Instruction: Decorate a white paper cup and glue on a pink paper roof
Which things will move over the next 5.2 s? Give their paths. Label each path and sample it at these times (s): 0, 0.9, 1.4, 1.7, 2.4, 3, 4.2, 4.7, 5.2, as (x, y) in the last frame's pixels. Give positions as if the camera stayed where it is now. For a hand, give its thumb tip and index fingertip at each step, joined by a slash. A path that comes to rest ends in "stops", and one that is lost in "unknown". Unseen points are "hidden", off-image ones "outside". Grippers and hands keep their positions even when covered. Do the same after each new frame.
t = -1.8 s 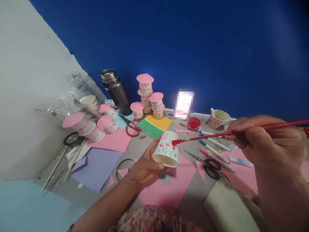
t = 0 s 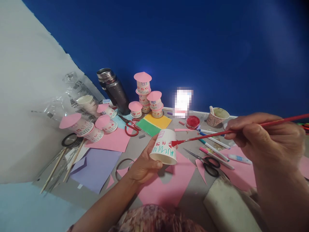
red paintbrush: (241, 130) (242, 129) (242, 128) (254, 118) (189, 144) (232, 123) (223, 132) stops
left hand: (164, 166)/(163, 133) (164, 167)/(164, 133) (165, 166)/(164, 133) (165, 167)/(164, 133) (169, 165)/(162, 129) (167, 159)/(161, 133) (168, 162)/(163, 134) stops
right hand: (238, 121)/(234, 128) (239, 122)/(233, 126) (239, 122)/(233, 127) (238, 116)/(228, 118) (176, 162)/(175, 133) (224, 119)/(213, 120) (216, 129)/(209, 135) (217, 128)/(211, 134) (219, 128)/(211, 133)

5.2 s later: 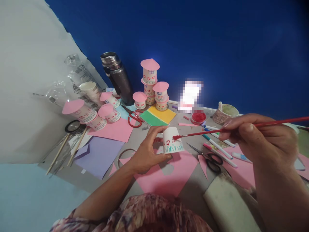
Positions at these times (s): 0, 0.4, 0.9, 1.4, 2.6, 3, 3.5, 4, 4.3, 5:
red paintbrush: (241, 128) (243, 127) (244, 128) (244, 130) (245, 127) (245, 127) (248, 127) (249, 126) (250, 127) (252, 126)
right hand: (235, 123)/(224, 128) (235, 123)/(225, 128) (237, 125)/(226, 130) (235, 126)/(225, 131) (243, 122)/(231, 128) (241, 123)/(229, 128) (246, 123)/(233, 127) (245, 122)/(233, 126) (247, 122)/(236, 126) (251, 121)/(237, 125)

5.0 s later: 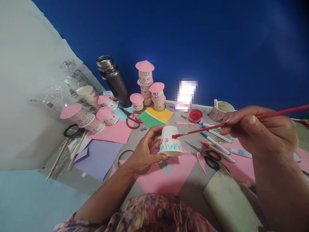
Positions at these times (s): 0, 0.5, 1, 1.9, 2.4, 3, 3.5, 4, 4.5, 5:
red paintbrush: (241, 121) (241, 122) (242, 121) (243, 122) (244, 120) (244, 120) (244, 120) (244, 120) (247, 120) (248, 120)
right hand: (241, 117)/(228, 121) (243, 116)/(230, 121) (249, 115)/(234, 119) (240, 117)/(228, 121) (244, 116)/(231, 121) (243, 115)/(229, 121) (249, 113)/(234, 119) (251, 114)/(237, 119) (246, 115)/(233, 120) (249, 114)/(235, 120)

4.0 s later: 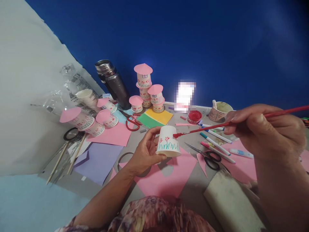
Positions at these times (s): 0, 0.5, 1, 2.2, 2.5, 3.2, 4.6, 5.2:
red paintbrush: (241, 121) (244, 121) (245, 120) (245, 119) (245, 121) (245, 121) (247, 121) (248, 121)
right hand: (247, 114)/(234, 120) (244, 116)/(230, 121) (246, 115)/(233, 121) (249, 113)/(235, 119) (253, 112)/(238, 120) (246, 114)/(232, 123) (250, 113)/(235, 121) (255, 113)/(236, 122)

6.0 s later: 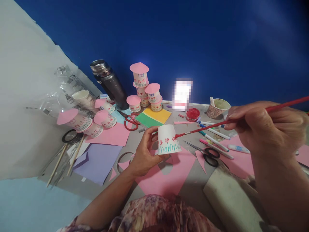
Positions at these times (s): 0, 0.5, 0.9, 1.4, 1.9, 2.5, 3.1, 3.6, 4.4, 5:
decorated white paper cup: (168, 140) (168, 140) (168, 139) (164, 138) (164, 141) (167, 141) (160, 138) (163, 140) (165, 141) (166, 142)
red paintbrush: (242, 117) (242, 117) (243, 117) (243, 111) (188, 134) (186, 137) (218, 115) (223, 130) stops
left hand: (170, 156)/(160, 129) (170, 157)/(160, 129) (170, 157)/(160, 129) (171, 158)/(156, 130) (174, 164)/(158, 132) (166, 155)/(162, 126) (158, 150)/(156, 126) (162, 154)/(159, 128) (163, 156)/(161, 129) (164, 157)/(161, 129)
right hand: (241, 108)/(229, 118) (244, 106)/(232, 117) (252, 102)/(240, 114) (230, 107)/(219, 108) (176, 160)/(172, 125) (174, 153)/(171, 124) (253, 107)/(228, 116) (221, 128)/(213, 132) (217, 128)/(209, 133) (223, 128)/(216, 131)

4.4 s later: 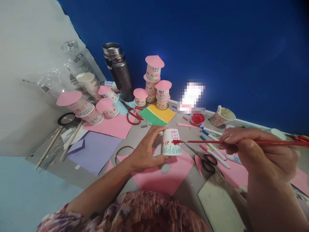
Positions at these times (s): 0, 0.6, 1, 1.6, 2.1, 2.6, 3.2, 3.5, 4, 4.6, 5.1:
red paintbrush: (242, 142) (245, 143) (245, 142) (245, 141) (245, 145) (245, 148) (245, 147) (246, 145) (244, 145) (253, 142) (256, 143)
right hand: (235, 139)/(227, 142) (242, 140)/(236, 143) (243, 138)/(236, 141) (244, 139)/(237, 141) (240, 143)/(233, 142) (234, 145)/(235, 144) (235, 144)/(235, 141) (248, 140)/(245, 137) (233, 141)/(229, 140) (264, 136)/(252, 140) (256, 135)/(245, 141)

